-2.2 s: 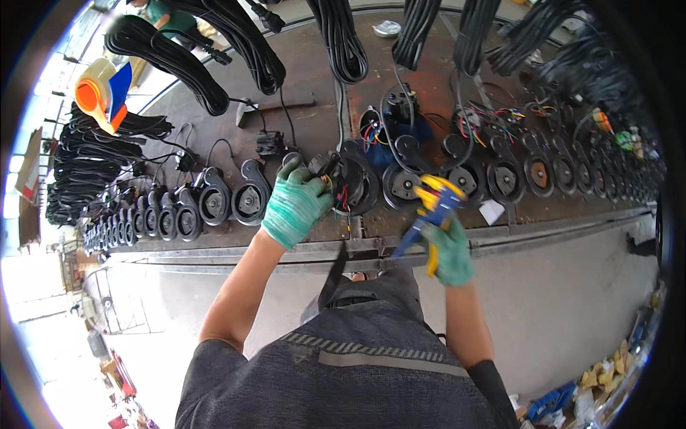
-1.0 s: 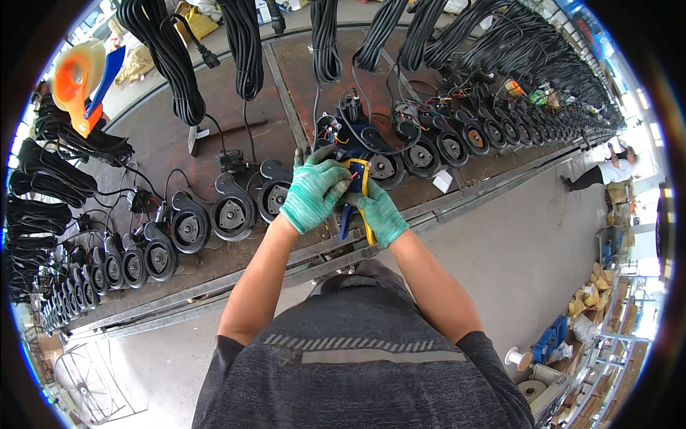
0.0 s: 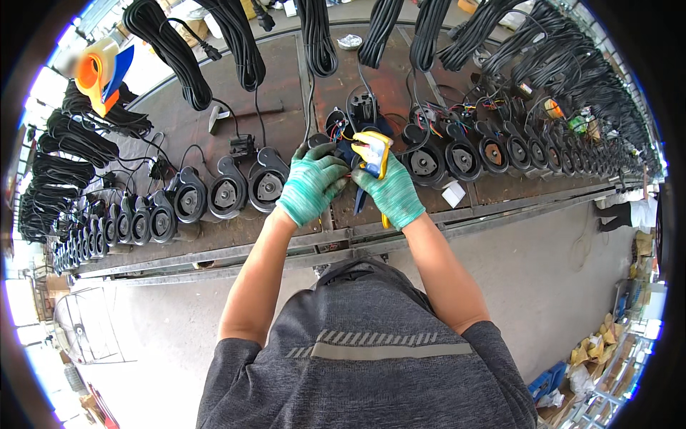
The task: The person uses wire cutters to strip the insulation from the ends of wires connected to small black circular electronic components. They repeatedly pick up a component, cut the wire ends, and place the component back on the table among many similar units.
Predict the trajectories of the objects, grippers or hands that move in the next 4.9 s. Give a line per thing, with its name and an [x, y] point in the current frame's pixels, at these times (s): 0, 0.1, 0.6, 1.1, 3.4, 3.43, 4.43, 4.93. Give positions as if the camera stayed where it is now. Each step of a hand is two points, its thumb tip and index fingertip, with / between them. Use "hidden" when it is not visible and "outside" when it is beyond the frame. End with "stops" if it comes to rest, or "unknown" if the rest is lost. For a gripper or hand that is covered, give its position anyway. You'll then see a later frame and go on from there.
yellow and blue wire stripper: [373, 163] [388, 165] [375, 187] [375, 182] [442, 192] [435, 189] [411, 165] [408, 171]
black motor unit with wires: [339, 172] [343, 173] [339, 176] [340, 174] [275, 138] stops
black motor unit with wires: [339, 123] [339, 123] [339, 123] [339, 123] [363, 159] [366, 163] [378, 165] [381, 165]
left hand: [343, 181]/[345, 171] [344, 179]/[345, 169] [343, 180]/[346, 168] [346, 182]/[349, 170] [371, 192]/[372, 180] [373, 197]/[376, 186] [375, 172]/[370, 151] [390, 178]/[396, 165]
right hand: [356, 175]/[360, 147] [370, 174]/[372, 152] [372, 191]/[366, 171] [371, 189]/[365, 173] [427, 203]/[426, 191] [418, 199]/[417, 186] [391, 174]/[396, 167] [388, 177]/[391, 165]

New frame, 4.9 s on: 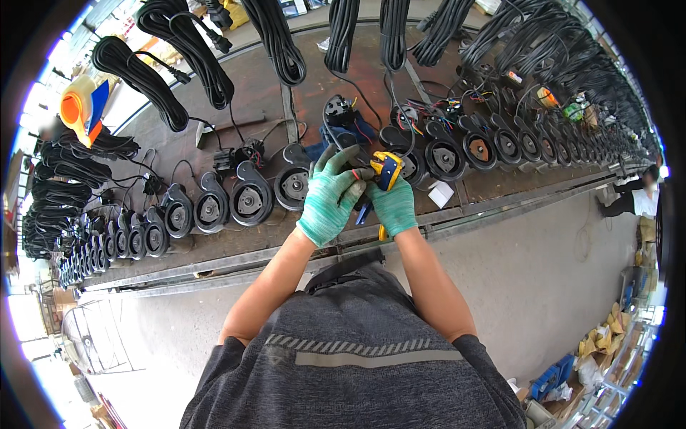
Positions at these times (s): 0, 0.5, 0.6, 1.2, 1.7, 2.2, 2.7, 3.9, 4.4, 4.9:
yellow and blue wire stripper: [385, 175] [421, 194] [413, 186] [414, 179] [401, 198] [402, 197] [427, 188] [482, 240] [456, 188] [366, 187]
black motor unit with wires: [354, 172] [355, 186] [357, 190] [360, 187] [358, 182] [359, 182] [356, 184] hidden [288, 128] [288, 128]
black motor unit with wires: [339, 110] [339, 110] [339, 110] [339, 110] [339, 110] [339, 110] [339, 110] [334, 116] [325, 146] [334, 186]
left hand: [360, 185]/[366, 171] [358, 192]/[367, 179] [363, 198]/[371, 185] [363, 193]/[369, 182] [367, 192]/[371, 179] [370, 193]/[373, 180] [360, 177]/[364, 167] [328, 106]/[318, 104] [301, 149]/[312, 158] [312, 207]/[313, 198]
right hand: [364, 182]/[367, 170] [397, 209]/[401, 190] [385, 204]/[395, 178] [398, 188]/[397, 176] [401, 210]/[389, 202] [402, 206]/[394, 203] [424, 198]/[407, 189] [483, 239]/[477, 234] [450, 203]/[439, 193] [359, 208]/[356, 181]

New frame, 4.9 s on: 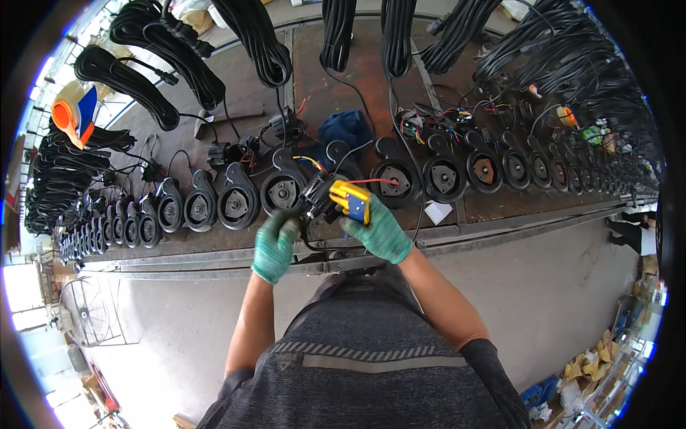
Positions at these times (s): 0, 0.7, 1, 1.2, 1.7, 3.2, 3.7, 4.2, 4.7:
yellow and blue wire stripper: [352, 203] [345, 213] [416, 187] [400, 157] [410, 160] [400, 184] [444, 183] [499, 232] [508, 270]
black motor unit with wires: [319, 198] [323, 210] [342, 199] [356, 192] [350, 197] [351, 206] [361, 195] [303, 122] [293, 124]
left hand: [294, 221]/[297, 210] [349, 185]/[358, 175] [352, 175]/[355, 165] [364, 183]/[363, 173] [357, 170]/[358, 160] [361, 179]/[362, 169] [370, 160]/[362, 155] [321, 91]/[319, 86] [370, 117]/[373, 112]
right hand: [342, 225]/[342, 195] [339, 231]/[341, 194] [383, 201]/[392, 176] [375, 178]/[384, 149] [390, 171]/[389, 154] [399, 192]/[386, 187] [445, 192]/[422, 178] [500, 236]/[492, 228] [511, 271]/[505, 266]

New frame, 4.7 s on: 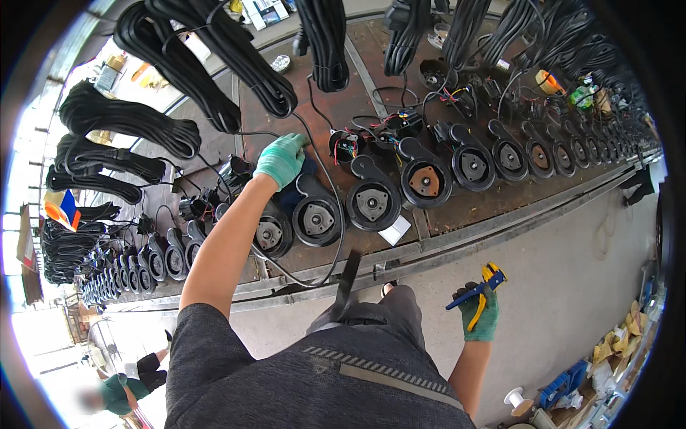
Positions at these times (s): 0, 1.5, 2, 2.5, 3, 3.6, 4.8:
yellow and blue wire stripper: [485, 286] [497, 298] [505, 292] [516, 267] [459, 226] [415, 218] [445, 210]
black motor unit with wires: [345, 146] [345, 146] [345, 142] [335, 146] [374, 205] [379, 212] [383, 206]
left hand: [301, 150]/[306, 142] [328, 137]/[336, 122] [335, 142]/[337, 132] [316, 139]/[304, 138] [352, 205]/[337, 209] [367, 222]/[379, 200] [386, 217]/[390, 205]
right hand: [488, 287]/[482, 281] [500, 297]/[492, 291] [507, 293]/[500, 287] [518, 268]/[510, 262] [451, 241]/[443, 225] [403, 236]/[401, 217] [428, 221]/[427, 204]

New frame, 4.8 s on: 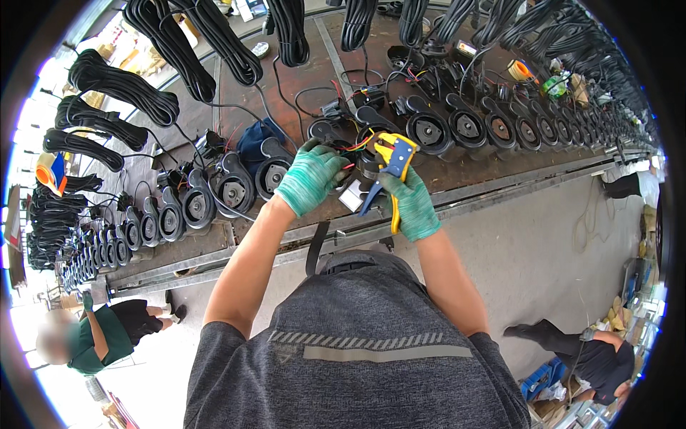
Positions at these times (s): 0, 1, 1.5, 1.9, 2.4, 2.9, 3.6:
yellow and blue wire stripper: [396, 166] [386, 161] [376, 178] [376, 177] [394, 174] [460, 205] [494, 223]
black motor unit with wires: [337, 163] [336, 158] [335, 159] [335, 160] [338, 160] [269, 97] hidden
left hand: [340, 174]/[345, 164] [343, 173]/[346, 162] [344, 173]/[347, 161] [346, 177]/[347, 163] [341, 166]/[342, 158] [280, 91]/[276, 85] [328, 99]/[322, 96]
right hand: [379, 175]/[379, 161] [375, 166]/[370, 157] [375, 192]/[363, 184] [377, 185]/[366, 183] [393, 182]/[378, 177] [460, 207]/[451, 202] [496, 222]/[487, 219]

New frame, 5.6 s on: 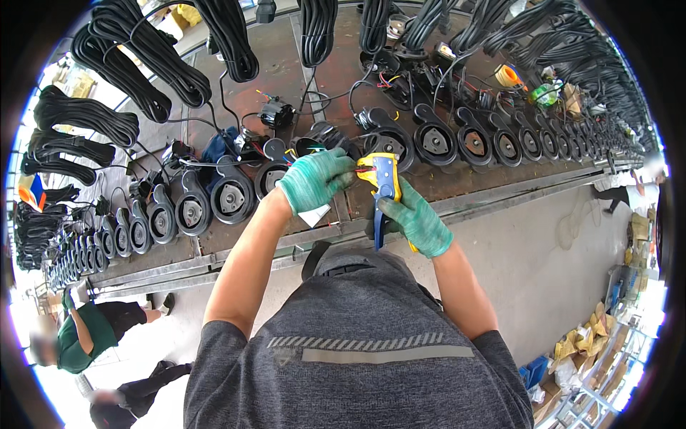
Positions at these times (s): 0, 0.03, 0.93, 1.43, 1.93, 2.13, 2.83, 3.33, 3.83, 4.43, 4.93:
yellow and blue wire stripper: [384, 186] [384, 185] [383, 185] [384, 185] [387, 182] [391, 182] [391, 173] [388, 174] [421, 174] [441, 191] [466, 222]
black motor unit with wires: [327, 144] [327, 143] [329, 141] [330, 140] [331, 140] [331, 139] [328, 138] [329, 139] [330, 137] [319, 95] [310, 123]
left hand: [350, 178]/[352, 166] [351, 178]/[353, 167] [349, 178]/[351, 169] [349, 183]/[349, 172] [351, 184]/[350, 173] [353, 173]/[353, 165] [349, 169]/[352, 159] [354, 175]/[355, 164] [352, 162]/[353, 155] [356, 97]/[354, 89] [280, 114]/[278, 114]
right hand: [380, 204]/[375, 184] [380, 204]/[375, 184] [382, 205]/[382, 177] [386, 203]/[377, 185] [386, 195]/[378, 182] [388, 191]/[383, 174] [391, 194]/[379, 164] [386, 188]/[378, 165] [413, 189]/[404, 163] [436, 201]/[433, 184] [462, 227]/[460, 215]

